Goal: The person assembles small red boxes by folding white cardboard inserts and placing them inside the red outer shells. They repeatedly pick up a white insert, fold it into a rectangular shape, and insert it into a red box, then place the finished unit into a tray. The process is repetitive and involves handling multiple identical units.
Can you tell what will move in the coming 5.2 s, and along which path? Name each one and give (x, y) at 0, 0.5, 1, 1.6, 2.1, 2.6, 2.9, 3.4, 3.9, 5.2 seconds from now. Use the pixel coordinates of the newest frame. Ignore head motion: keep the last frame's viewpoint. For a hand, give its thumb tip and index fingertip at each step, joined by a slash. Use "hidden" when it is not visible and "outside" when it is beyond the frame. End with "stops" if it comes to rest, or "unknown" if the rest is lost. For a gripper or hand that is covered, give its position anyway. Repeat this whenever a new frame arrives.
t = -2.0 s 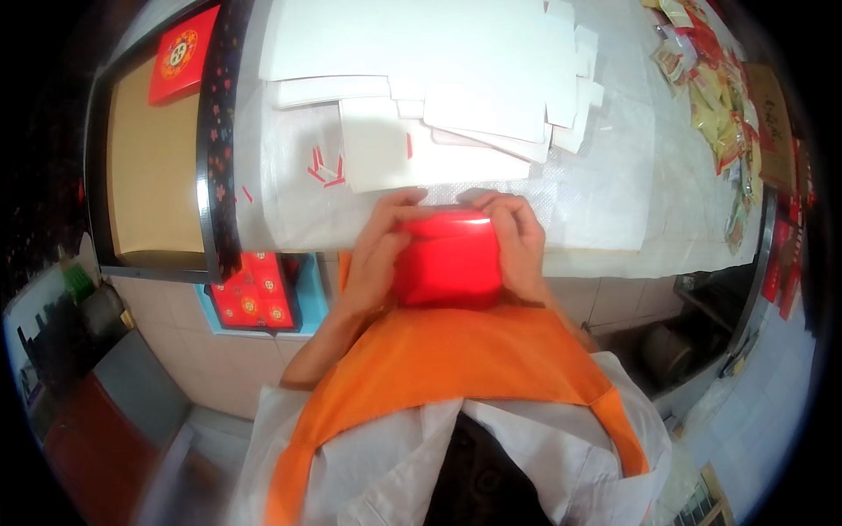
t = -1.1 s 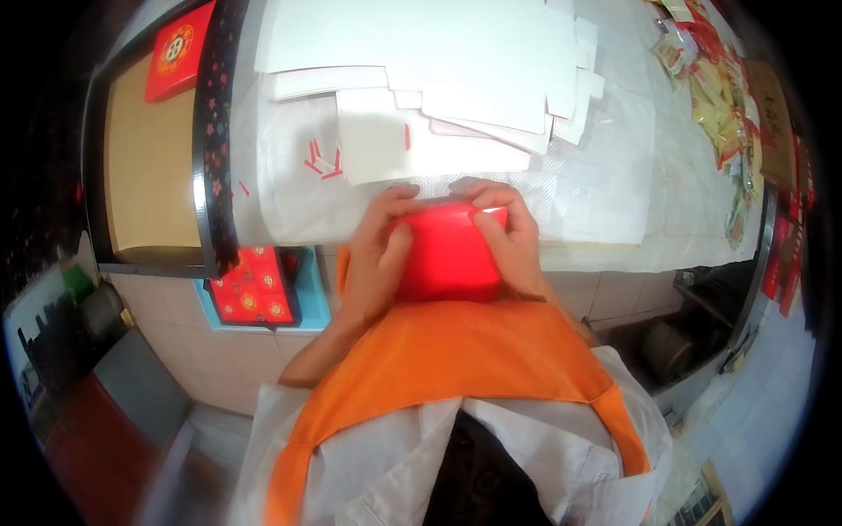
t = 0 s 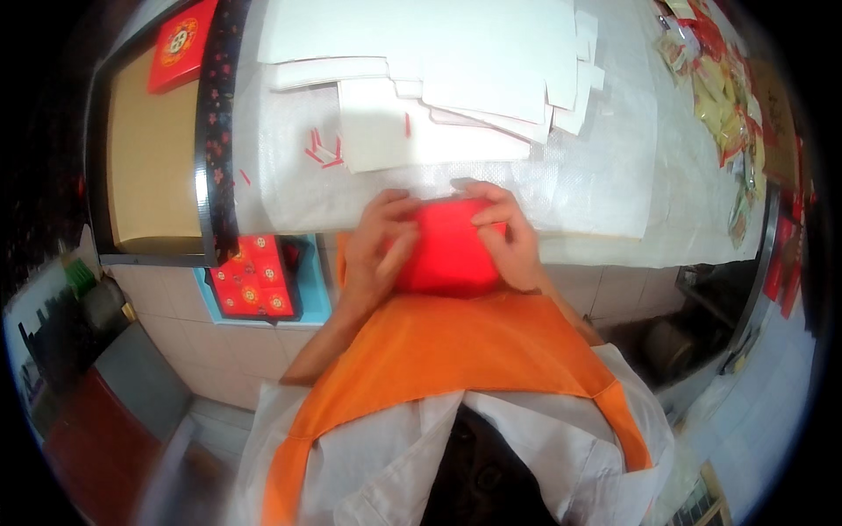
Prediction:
red box with gold emblem: (447, 246) (419, 166) (183, 133) (182, 107) stops
red and white folding box: (418, 37) (418, 37) (418, 37) (402, 22) (407, 6) (432, 138) (417, 155) (442, 228) (428, 232) (436, 219)
left hand: (409, 234)/(414, 223) (377, 286)/(425, 174) (188, 178)/(147, 138) (268, 75)/(244, 53) (223, 83)/(213, 69) (320, 177)/(297, 104) (397, 126)/(377, 115) (424, 208)/(413, 181) (417, 230)/(405, 189) (422, 209)/(424, 194)
right hand: (479, 223)/(478, 220) (443, 14)/(429, 31) outside (509, 42)/(508, 11) (574, 40)/(603, 21) (560, 104)/(553, 80) (523, 149)/(497, 114) (494, 127)/(452, 143) (416, 160)/(399, 184) (451, 165)/(423, 162)

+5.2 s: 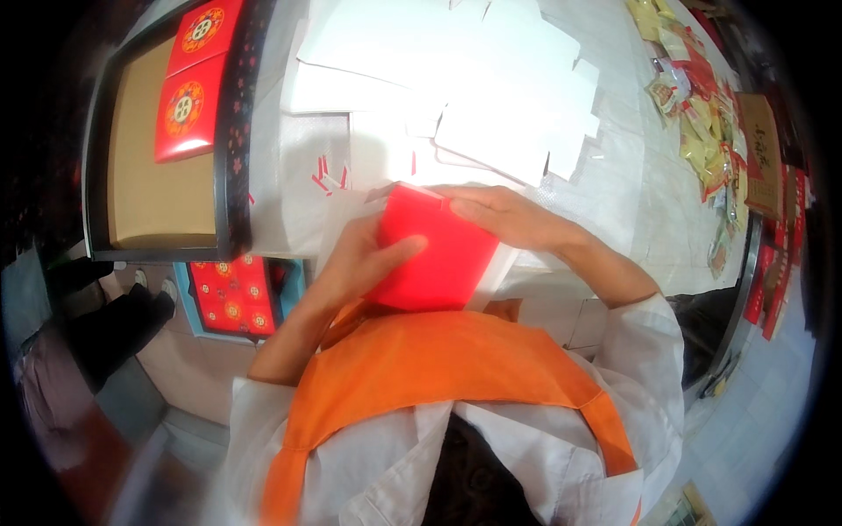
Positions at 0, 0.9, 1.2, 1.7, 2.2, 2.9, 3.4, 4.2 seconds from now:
red and white folding box: (434, 252) (436, 257) (428, 244) (427, 239) (383, 189) (430, 249) (434, 264) (443, 260)
left hand: (421, 242)/(423, 227) (435, 234)/(437, 223) (434, 218)/(434, 205) (427, 204)/(431, 200) (315, 140)/(267, 114) (391, 240)/(390, 200) (396, 232)/(388, 219) (422, 231)/(419, 210)
right hand: (453, 203)/(425, 197) (466, 235)/(438, 196) (472, 228)/(445, 180) (476, 225)/(451, 186) (449, 178)/(470, 108) (489, 204)/(475, 176) (493, 213)/(478, 211) (480, 216)/(476, 205)

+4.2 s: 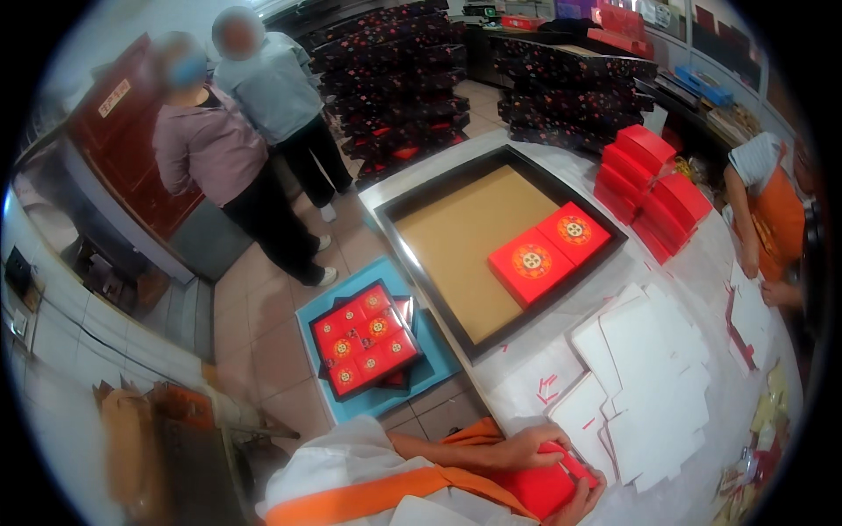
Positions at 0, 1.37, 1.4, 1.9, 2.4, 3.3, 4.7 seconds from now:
red and white folding box: (543, 483) (520, 484) (526, 483) (525, 482) (597, 429) (605, 397) (528, 501)
left hand: (555, 458)/(564, 448) (536, 444)/(539, 442) (538, 444)/(541, 444) (534, 446)/(533, 444) (625, 404)/(634, 364) (607, 373)/(600, 339) (534, 455)/(536, 452)
right hand: (586, 477)/(588, 471) (576, 477)/(565, 467) (578, 477)/(566, 468) (569, 493)/(579, 473) (697, 440)/(716, 422) (673, 417)/(688, 404) (587, 491)/(581, 491)

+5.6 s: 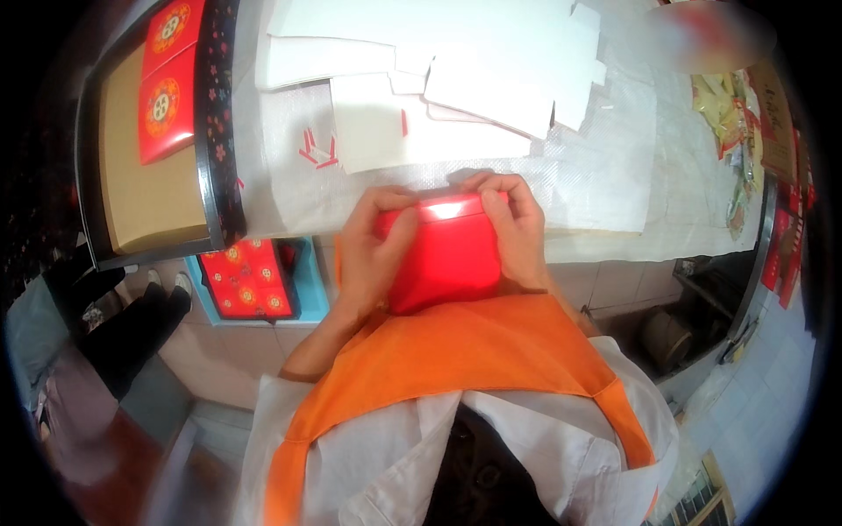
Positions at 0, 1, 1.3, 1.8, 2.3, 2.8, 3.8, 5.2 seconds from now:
red and white folding box: (443, 252) (421, 227) (154, 206) (166, 185) (175, 176) (178, 184) stops
flat white box blank: (441, 33) (441, 33) (441, 33) (441, 33) (441, 33) (441, 33) (426, 27) (452, 180)
left hand: (411, 212)/(406, 206) (361, 249)/(403, 177) (228, 278)/(135, 183) (199, 203)/(152, 181) (216, 191)/(177, 179) (135, 121)/(127, 132) (261, 53)/(250, 40) (273, 100)/(376, 18)
right hand: (484, 194)/(479, 193) (487, 95)/(472, 97) (454, 11)/(415, 1) (483, 46)/(458, 44) (463, 60)/(445, 62) (551, 38)/(534, 25) (570, 7)/outside (576, 221)/(568, 192)

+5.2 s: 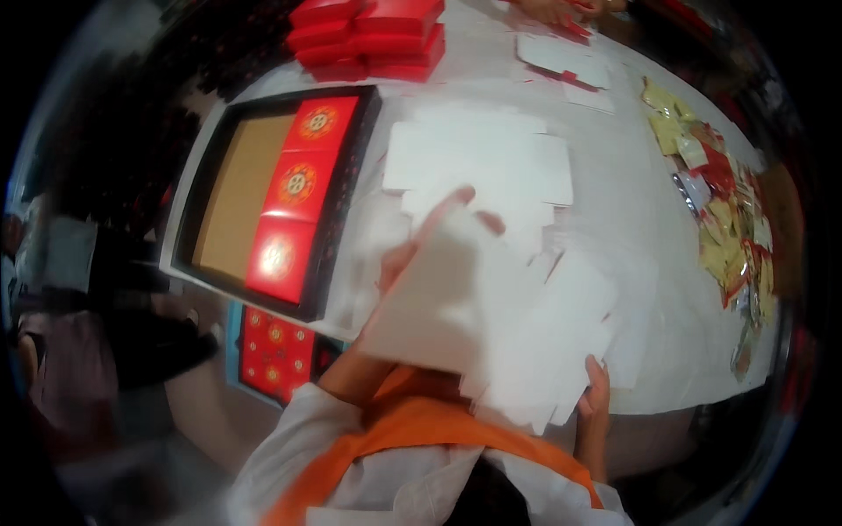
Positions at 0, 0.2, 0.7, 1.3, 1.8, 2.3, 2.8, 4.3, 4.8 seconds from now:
flat white box blank: (493, 316) (485, 333) (497, 326) (692, 297) stops
stack of white box blanks: (476, 171) (476, 171) (476, 171) (472, 203) (477, 213) (480, 214) (477, 216) (482, 207) (485, 204)
left hand: (401, 228)/(469, 193) (383, 264)/(434, 254) (429, 226)/(398, 221) (417, 266)/(398, 234) (435, 314)/(401, 255) (447, 304)/(411, 246) (432, 306)/(415, 249) (421, 291)/(418, 257) (424, 302)/(416, 263)
right hand: (586, 362)/(583, 339) (582, 362)/(576, 345) (570, 352)/(564, 339) (701, 365)/(697, 357) (587, 286)/(599, 264) (533, 248)/(552, 219) (524, 252)/(542, 220) unknown

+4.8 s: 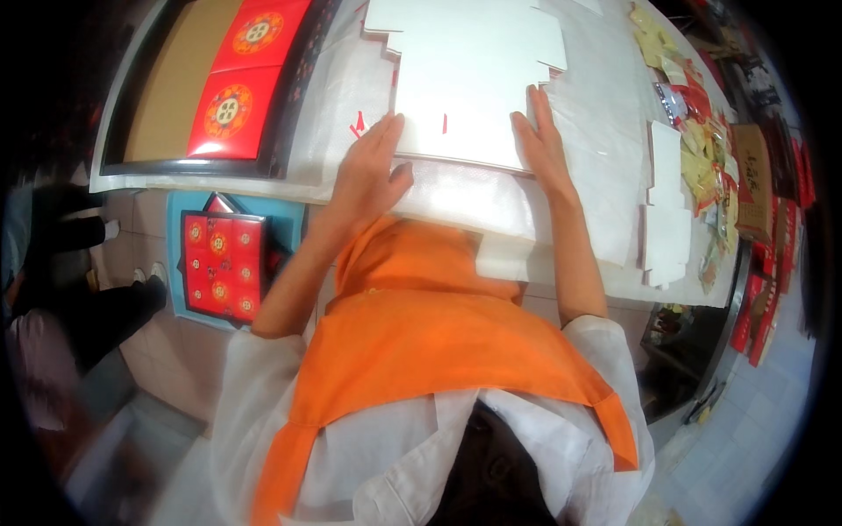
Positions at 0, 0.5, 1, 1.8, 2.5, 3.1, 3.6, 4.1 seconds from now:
stack of white box blanks: (467, 76) (467, 77) (465, 72) (467, 71) (469, 70) (471, 74) (468, 71) (453, 65)
left hand: (402, 161)/(398, 117) (391, 157)/(380, 117) (418, 114)/(422, 124) (387, 155)/(387, 138) (410, 139)/(390, 104) (428, 162)/(446, 146) (445, 144)/(437, 143) (447, 135)/(440, 136)
right hand: (518, 114)/(533, 89) (516, 114)/(532, 90) (514, 111)/(528, 89) (495, 158)/(490, 121) (499, 156)/(495, 135) (495, 169)/(503, 159) (496, 160)/(500, 155) (474, 93)/(475, 62)

